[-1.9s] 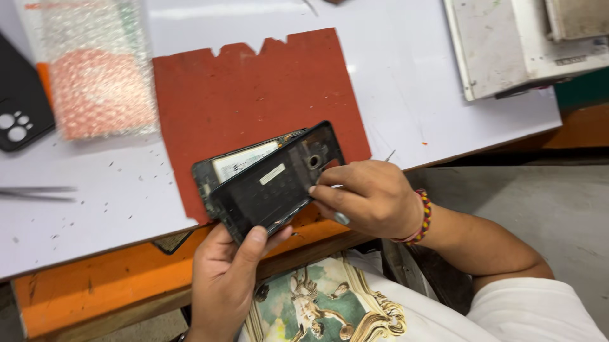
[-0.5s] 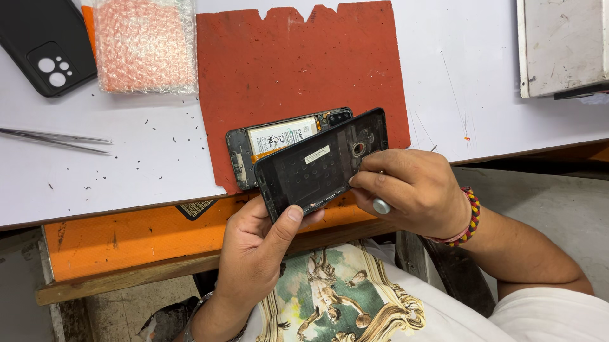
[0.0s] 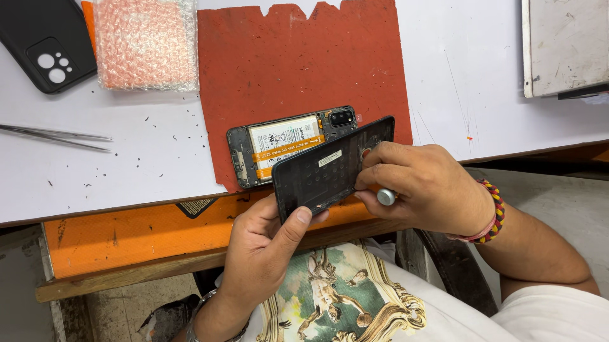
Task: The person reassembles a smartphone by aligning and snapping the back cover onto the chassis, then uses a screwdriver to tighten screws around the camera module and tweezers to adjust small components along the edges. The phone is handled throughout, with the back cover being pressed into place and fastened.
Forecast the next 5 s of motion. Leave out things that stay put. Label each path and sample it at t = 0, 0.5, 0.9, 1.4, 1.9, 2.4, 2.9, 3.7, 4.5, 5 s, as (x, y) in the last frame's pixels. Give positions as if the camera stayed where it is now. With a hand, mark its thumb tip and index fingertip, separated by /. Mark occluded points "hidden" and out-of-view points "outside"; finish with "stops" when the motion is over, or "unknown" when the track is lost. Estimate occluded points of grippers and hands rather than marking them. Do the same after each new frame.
small silver screwdriver: (392, 193) (401, 192) (400, 191) (402, 190) (395, 196) (394, 186) (393, 193) (397, 189) (402, 176) (379, 195)
left hand: (304, 212)/(319, 196) (297, 212)/(313, 197) (295, 214)/(311, 197) (297, 215)/(313, 196) (299, 217)/(315, 202) (292, 210)/(308, 194) (294, 215)/(308, 195) (300, 220)/(313, 199) (297, 216)/(310, 199) (288, 207)/(307, 192)
right hand: (359, 197)/(364, 186) (360, 192)/(352, 175) (362, 190)/(349, 170) (357, 184)/(354, 176) (360, 204)/(361, 190) (358, 188)/(350, 173) (351, 191)/(348, 176) (369, 191)/(348, 176) (360, 187)/(343, 177) (328, 202)/(325, 185)

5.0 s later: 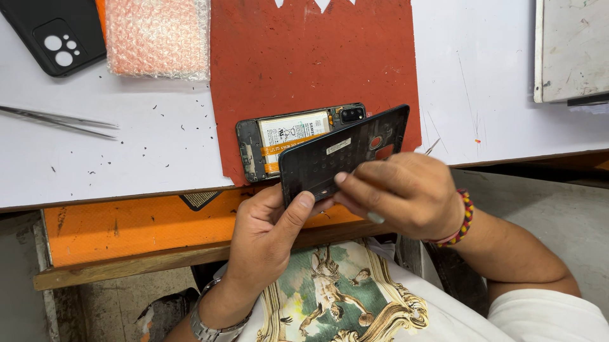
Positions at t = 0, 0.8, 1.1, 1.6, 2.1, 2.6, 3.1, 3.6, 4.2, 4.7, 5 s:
black phone back cover: (343, 156) (345, 156) (325, 148) (337, 177) (263, 151) (191, 119) (212, 120) (210, 112) (211, 115) (223, 118) (235, 121)
smartphone chassis with screen: (297, 137) (297, 137) (297, 137) (297, 137) (297, 137) (297, 137) (302, 158) (304, 160) (300, 171) stops
small silver screwdriver: (398, 190) (377, 226) (362, 220) (355, 216) (346, 211) (351, 216) stops
small black camera lens cover: (352, 114) (352, 114) (352, 114) (352, 114) hidden hidden hidden (356, 121) (356, 124) (355, 124) (362, 106)
left hand: (306, 197)/(324, 184) (303, 199)/(325, 189) (279, 192)/(307, 180) (286, 229)/(307, 208) (214, 220)/(228, 210) (157, 182)/(169, 162) (169, 176)/(181, 152) (170, 164)/(184, 145) (171, 165)/(185, 146) (184, 166)/(197, 148) (193, 166)/(208, 148)
right hand: (344, 195)/(344, 177) (340, 226)/(346, 217) (332, 241)/(335, 223) (329, 225)/(320, 203) (346, 222)/(340, 203) (316, 185)/(300, 128) (325, 179)/(321, 144) (330, 173)/(329, 154) (359, 145)/(359, 120) (359, 139)/(355, 120) (366, 116)/(364, 105)

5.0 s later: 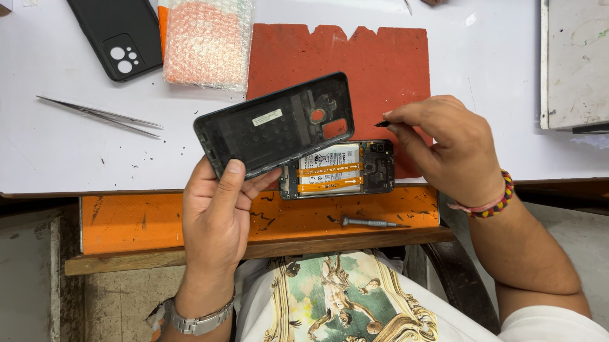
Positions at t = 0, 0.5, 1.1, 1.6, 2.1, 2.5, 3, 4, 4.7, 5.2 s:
black phone back cover: (275, 126) (299, 134) (298, 135) (278, 128) (253, 117) (257, 116) (314, 126) (325, 150) (346, 211) (352, 246)
smartphone chassis with screen: (336, 169) (336, 169) (336, 169) (336, 169) (336, 165) (347, 171) (311, 163) (323, 162) (353, 217) (363, 249)
small black camera lens cover: (383, 123) (351, 140) (353, 142) (338, 130) (315, 118) (318, 116) hidden hidden hidden hidden
left hand: (234, 163)/(249, 149) (255, 165)/(274, 150) (252, 168)/(271, 152) (237, 162)/(253, 150) (214, 156)/(230, 143) (223, 158)/(223, 134) (248, 162)/(283, 148) (289, 182)/(303, 165) (315, 257)/(325, 212) (341, 273)/(349, 251)
right hand: (390, 131)/(389, 121) (355, 141)/(352, 129) (361, 138)/(375, 101) (368, 177)/(374, 154) (354, 187)/(343, 163) (375, 172)/(368, 157) (353, 160)/(335, 136) (341, 163)/(337, 129) (397, 204)/(381, 178) (382, 236)/(357, 216)

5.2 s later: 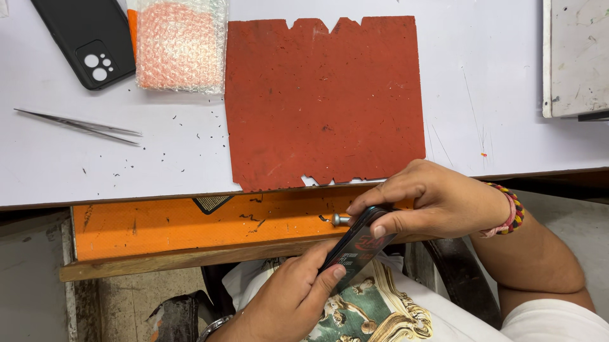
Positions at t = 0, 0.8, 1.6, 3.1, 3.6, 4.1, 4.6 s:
black phone back cover: (350, 243) (336, 256) (336, 265) (338, 258) (330, 256) (348, 255) (343, 255)
smartphone chassis with screen: (356, 249) (338, 257) (342, 271) (343, 268) (337, 268) (352, 272) (349, 274)
left hand: (340, 269)/(349, 247) (298, 233)/(363, 235) (322, 260)/(360, 235) (328, 256)/(363, 230) (340, 258)/(361, 247) (346, 272)/(368, 267) (342, 266)/(344, 234)
right hand: (377, 234)/(353, 214) (362, 220)/(358, 201) (349, 252)/(349, 235) (360, 272)/(361, 248) (345, 280)/(338, 259) (378, 250)/(359, 226) (371, 254)/(357, 235)

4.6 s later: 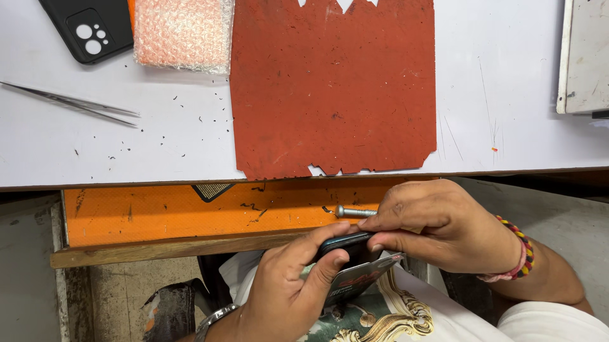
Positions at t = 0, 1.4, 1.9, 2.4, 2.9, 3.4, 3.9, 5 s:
black phone back cover: (348, 249) (330, 238) (312, 232) (309, 235) (317, 238) (320, 241) (315, 273) (320, 222)
smartphone chassis with screen: (354, 268) (337, 260) (319, 260) (316, 263) (325, 269) (326, 271) (305, 272) (325, 253)
left hand: (347, 259)/(349, 227) (331, 275)/(336, 257) (292, 248)/(309, 248) (284, 246)/(307, 251) (298, 258)/(321, 267) (304, 259)/(323, 262) (277, 203)/(296, 239) (304, 242)/(320, 246)
right hand: (377, 249)/(363, 228) (359, 255)/(366, 246) (344, 260)/(373, 254) (337, 266)/(372, 265) (336, 251)/(378, 246) (337, 245)/(375, 245) (358, 224)/(362, 238) (348, 234)/(369, 230)

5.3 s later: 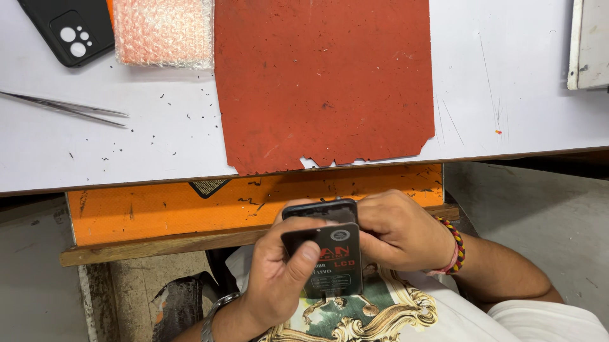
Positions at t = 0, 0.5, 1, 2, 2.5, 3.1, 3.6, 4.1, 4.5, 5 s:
black phone back cover: (321, 217) (328, 240) (322, 233) (333, 246) (330, 237) (320, 267) (320, 272) (319, 274) (319, 276) (318, 278)
smartphone chassis with screen: (325, 247) (320, 269) (328, 272) (327, 275) (322, 265) (315, 269) (318, 271) (317, 273) (316, 275) (316, 277)
left hand: (314, 247)/(327, 228) (319, 228)/(339, 226) (346, 239)/(349, 236) (330, 258)/(341, 243) (314, 233)/(332, 229) (308, 244)/(338, 207) (311, 226)/(356, 243) (316, 226)/(357, 255) (322, 229)/(355, 257) (327, 230)/(358, 262)
right hand: (349, 238)/(347, 233) (345, 261)/(348, 256) (348, 249)/(353, 246) (356, 260)/(361, 247) (353, 255)/(345, 235) (350, 243)/(343, 226) (343, 225)/(328, 210) (351, 230)/(331, 215) (350, 239)/(333, 224) (352, 240)/(336, 229)

